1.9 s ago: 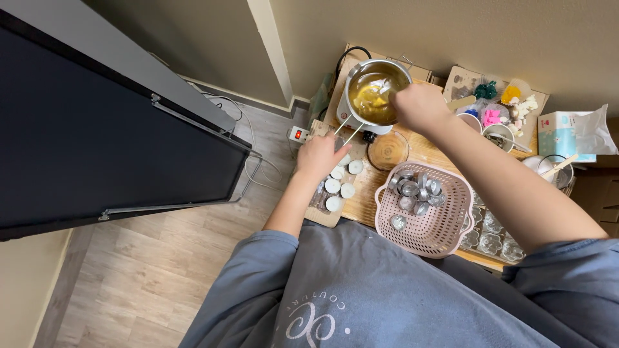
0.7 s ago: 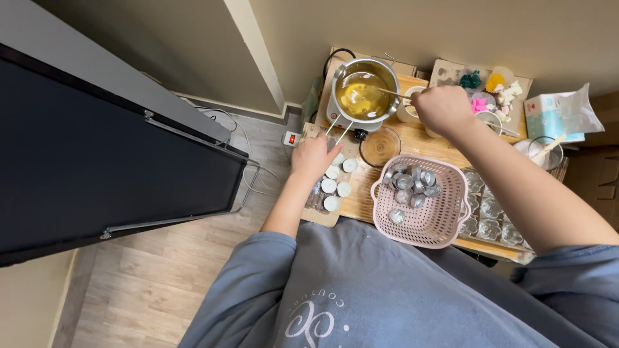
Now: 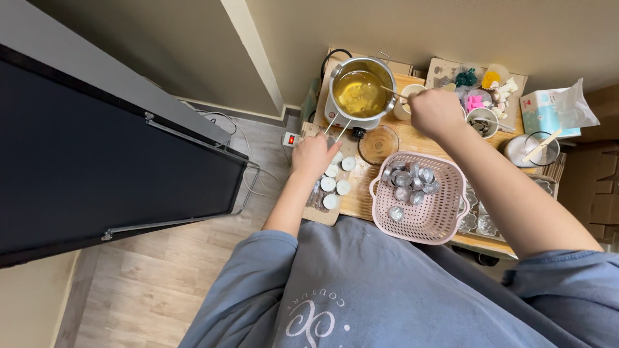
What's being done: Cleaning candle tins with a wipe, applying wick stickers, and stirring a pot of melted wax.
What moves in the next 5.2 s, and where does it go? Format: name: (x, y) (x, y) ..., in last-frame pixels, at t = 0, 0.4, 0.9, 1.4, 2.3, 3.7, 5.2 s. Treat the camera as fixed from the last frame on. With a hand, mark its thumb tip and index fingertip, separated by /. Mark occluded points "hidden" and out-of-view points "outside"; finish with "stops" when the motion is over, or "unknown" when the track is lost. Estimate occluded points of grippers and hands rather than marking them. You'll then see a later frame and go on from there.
wooden stirring stick: (395, 93) (386, 85) (395, 91) (396, 95) (436, 157) (506, 195) (472, 193)
white tealight candle in tin: (337, 158) (337, 158) (337, 158) (337, 158) (347, 158) (482, 182) (468, 183)
left hand: (340, 144)/(322, 145) (339, 143)/(322, 146) (344, 144)/(318, 134) (353, 174)/(344, 174) (352, 167)/(342, 150) (490, 189)/(499, 173) (458, 185)/(472, 176)
right hand: (416, 105)/(414, 104) (414, 107)/(411, 105) (409, 105)/(412, 106) (410, 104)/(413, 106) (453, 173)/(451, 190) (530, 208)/(523, 213) (489, 201)/(481, 203)

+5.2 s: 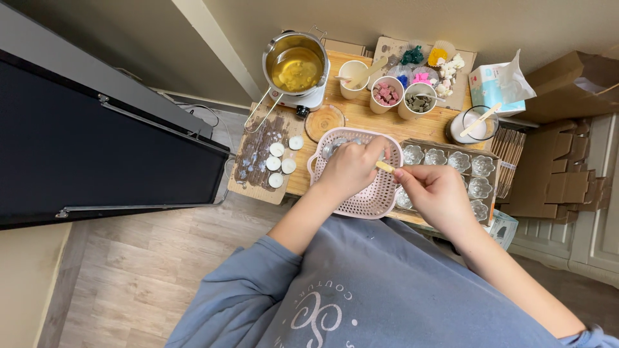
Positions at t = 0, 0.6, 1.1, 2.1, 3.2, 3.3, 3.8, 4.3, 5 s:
wooden stirring stick: (386, 167) (392, 168) (388, 169) (386, 175) (386, 176) (385, 174) (385, 174) (384, 157) (399, 169)
left hand: (375, 161)/(382, 150) (373, 161)/(383, 148) (372, 154)/(376, 141) (373, 160)/(378, 154) (377, 163)/(380, 157) (377, 164)/(382, 157) (377, 166)/(383, 161) (376, 154)/(379, 139) (401, 174)/(389, 152)
right hand: (399, 173)/(397, 177) (410, 175)/(409, 189) (402, 179)/(400, 195) (396, 178)/(397, 201) (396, 176)/(396, 197) (396, 175)/(398, 196) (393, 179)/(394, 198) (398, 161)/(394, 182) (414, 179)/(424, 177)

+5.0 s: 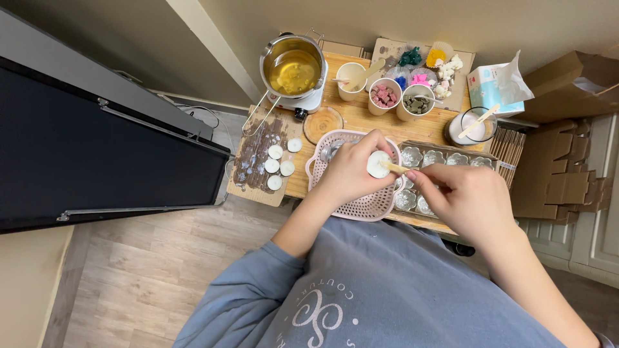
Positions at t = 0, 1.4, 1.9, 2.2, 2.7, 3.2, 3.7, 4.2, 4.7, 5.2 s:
wooden stirring stick: (396, 168) (390, 174) (388, 170) (383, 175) (381, 180) (382, 175) (382, 164) (356, 161) (344, 161) (334, 153)
white tealight candle in tin: (378, 164) hidden (372, 163) (372, 167) (371, 171) (371, 176) (357, 156) (330, 160) (254, 154) (255, 151)
left hand: (398, 174)/(386, 151) (379, 167)/(384, 157) (377, 161)/(378, 150) (374, 164)/(378, 151) (374, 172)/(380, 157) (372, 173)/(377, 163) (363, 173)/(366, 149) (346, 173)/(345, 150) (265, 159)/(255, 144) (269, 160)/(260, 136)
right hand: (411, 178)/(420, 177) (405, 183)/(404, 182) (402, 180)/(398, 196) (394, 184)/(404, 214) (391, 187)/(400, 211) (388, 181)/(394, 201) (394, 174)/(391, 183) (373, 175)/(365, 162) (356, 171)/(354, 166) (343, 164)/(340, 163)

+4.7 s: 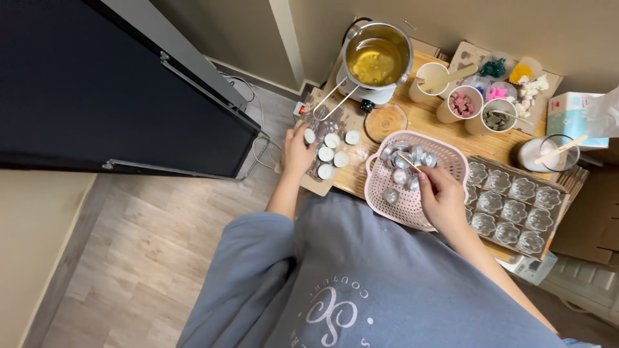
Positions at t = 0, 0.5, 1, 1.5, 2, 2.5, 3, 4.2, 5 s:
wooden stirring stick: (409, 162) (398, 152) (399, 154) (426, 136) (440, 147) (438, 151) (442, 155) (448, 156) (463, 149)
white tealight candle in tin: (332, 140) (332, 140) (336, 144) (400, 147) (418, 133) (425, 139) (434, 146) (447, 146) (462, 150)
left hand: (314, 143)/(307, 126) (318, 145)/(315, 118) (341, 156)/(334, 138) (402, 166)/(415, 139) (433, 154)/(427, 123) (427, 154)/(429, 137) (434, 160)/(439, 145) (443, 166)/(448, 151) (457, 165)/(464, 152)
right hand: (421, 175)/(419, 170) (406, 165)/(401, 163) (407, 167)/(400, 166) (432, 154)/(419, 161) (460, 166)/(458, 163) (456, 166)/(455, 161) (456, 166)/(454, 163) (461, 160)/(456, 169) (474, 159)/(466, 163)

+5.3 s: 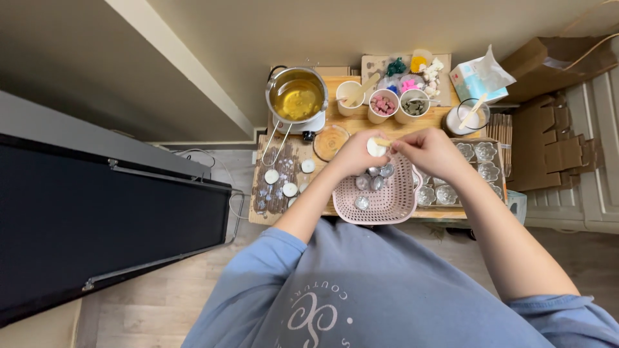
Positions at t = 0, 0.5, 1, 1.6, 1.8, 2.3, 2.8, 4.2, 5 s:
wooden stirring stick: (383, 142) (400, 132) (384, 156) (391, 154) (410, 119) (305, 61) (306, 46) (355, 141) (355, 139)
white tealight candle in tin: (376, 147) (347, 141) (328, 144) (320, 146) (308, 146) (293, 160) (287, 157) (346, 153) (347, 149)
left hand: (388, 162)/(389, 150) (366, 153)/(357, 140) (348, 153)/(338, 145) (340, 156)/(330, 148) (330, 154)/(319, 147) (316, 164)/(304, 158) (311, 160)/(298, 154) (354, 167)/(357, 151) (355, 166)/(357, 153)
right hand: (397, 147)/(397, 151) (410, 142)/(410, 149) (391, 182)/(395, 168) (390, 182)/(399, 165) (378, 151)/(400, 136) (313, 102)/(317, 77) (312, 86)/(317, 68) (374, 139)/(372, 136) (369, 139)/(368, 138)

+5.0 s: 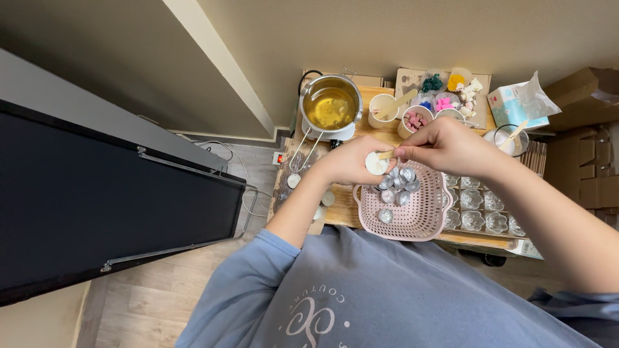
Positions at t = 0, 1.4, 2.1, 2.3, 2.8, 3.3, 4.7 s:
wooden stirring stick: (386, 155) (348, 112) (342, 105) (342, 105) (343, 102) (346, 108) (329, 105)
white tealight candle in tin: (376, 163) hidden (332, 106) (334, 108) (334, 102) (330, 103) (332, 113)
left hand: (383, 181)/(387, 169) (333, 112)/(335, 109) (332, 125)/(338, 102) (334, 128)/(342, 105) (335, 123)/(342, 107) (339, 122)/(346, 111) (336, 106)/(335, 112)
right hand: (401, 156)/(399, 155) (355, 111)/(357, 116) (351, 105)/(352, 110) (348, 104)/(349, 113) (348, 98)/(352, 109) (346, 101)/(349, 112) (335, 103)/(338, 108)

